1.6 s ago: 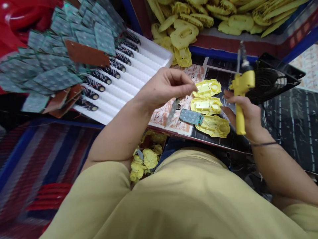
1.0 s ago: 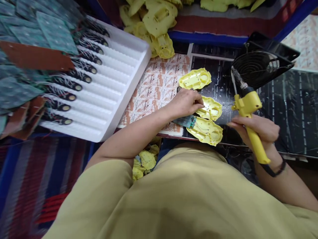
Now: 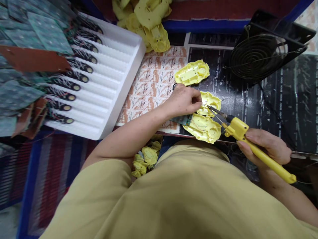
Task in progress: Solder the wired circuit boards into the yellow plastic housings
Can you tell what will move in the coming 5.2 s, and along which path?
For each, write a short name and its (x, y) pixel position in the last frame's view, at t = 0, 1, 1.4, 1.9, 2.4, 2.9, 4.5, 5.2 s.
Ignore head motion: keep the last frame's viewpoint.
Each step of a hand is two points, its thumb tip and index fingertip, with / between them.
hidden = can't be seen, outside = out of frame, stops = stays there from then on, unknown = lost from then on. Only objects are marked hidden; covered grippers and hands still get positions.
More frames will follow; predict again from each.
yellow soldering gun: (240, 131) (237, 130) (246, 125) (238, 122) (252, 116) (250, 113) (217, 88) (241, 81)
wired circuit board: hidden hidden hidden hidden hidden hidden (171, 109) (181, 100)
wired circuit board: hidden hidden hidden hidden hidden hidden (134, 104) (202, 111)
left hand: (196, 103)/(198, 106) (196, 104)/(199, 106) (197, 103)/(198, 105) (198, 100)/(199, 103) (198, 101)/(200, 102) (199, 99)/(200, 101) (106, 58)/(119, 79) (186, 109)/(192, 105)
right hand: (232, 140)/(243, 142) (229, 140)/(238, 139) (239, 131)/(250, 123) (232, 131)/(242, 134) (237, 126)/(252, 119) (243, 131)/(261, 105) (198, 119)/(205, 109) (210, 101)/(225, 96)

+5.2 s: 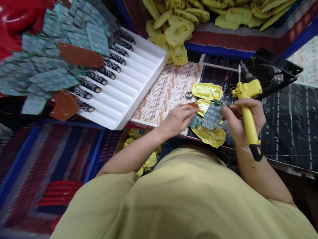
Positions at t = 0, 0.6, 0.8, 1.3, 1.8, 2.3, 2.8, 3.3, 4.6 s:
yellow soldering gun: (247, 94) (245, 94) (233, 74) (253, 86) (242, 117) (247, 115) (246, 115) (243, 114) (246, 114)
wired circuit board: (193, 106) (189, 109) stops
wired circuit board: (213, 116) (192, 112) (175, 100) hidden hidden hidden hidden hidden (188, 101)
left hand: (196, 113)/(201, 111) (214, 79)/(210, 88) (203, 87)/(199, 88) (204, 95)/(206, 97) (205, 97)/(206, 99) stops
right hand: (221, 107)/(233, 105) (219, 111)/(227, 104) (215, 98)/(217, 89) (230, 108)/(230, 98) (237, 124)/(245, 116) (237, 122)/(245, 126) (239, 123)/(249, 116) (238, 122)/(246, 115) (240, 121)/(251, 124)

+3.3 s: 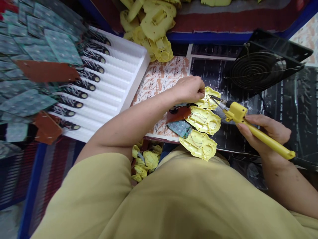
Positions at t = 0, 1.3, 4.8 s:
right hand: (235, 123)/(242, 117) (237, 122)/(250, 124) (231, 121)/(226, 121)

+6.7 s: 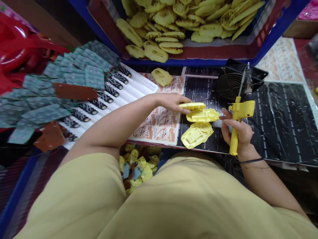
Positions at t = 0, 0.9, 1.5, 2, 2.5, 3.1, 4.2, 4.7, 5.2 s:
yellow soldering gun: (240, 113) (210, 124) (217, 122) (225, 120) (222, 123) (213, 120) (222, 154) stops
yellow plastic housing: (197, 135) (196, 134) (203, 132) (196, 130) stops
yellow plastic housing: (204, 116) (192, 115) (192, 118) (185, 116) stops
yellow plastic housing: (192, 106) (187, 97) stops
left hand: (190, 110)/(191, 105) (188, 117)/(190, 110) (196, 111)/(193, 99) (78, 97)/(85, 103) (88, 103)/(91, 110) (166, 122)/(168, 121) (184, 132)/(184, 134) stops
right hand: (221, 123)/(221, 122) (201, 138)/(202, 135) (207, 137)/(205, 131) (211, 137)/(213, 120) (213, 146)/(211, 128) (198, 137)/(202, 129) (221, 160)/(226, 163) unknown

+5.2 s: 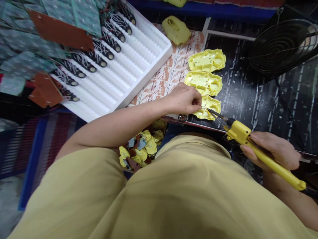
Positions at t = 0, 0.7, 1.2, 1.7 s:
yellow soldering gun: (241, 135) (250, 123) (241, 124) (241, 124)
right hand: (239, 142)/(245, 143) (251, 129)/(257, 128) (237, 131)/(245, 136) (246, 137)/(245, 135)

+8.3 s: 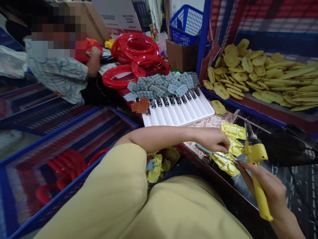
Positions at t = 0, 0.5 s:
yellow soldering gun: (255, 157) (263, 149)
left hand: (224, 153)/(222, 156) (260, 144)/(240, 141)
right hand: (239, 164)/(235, 164) (239, 158)/(247, 156)

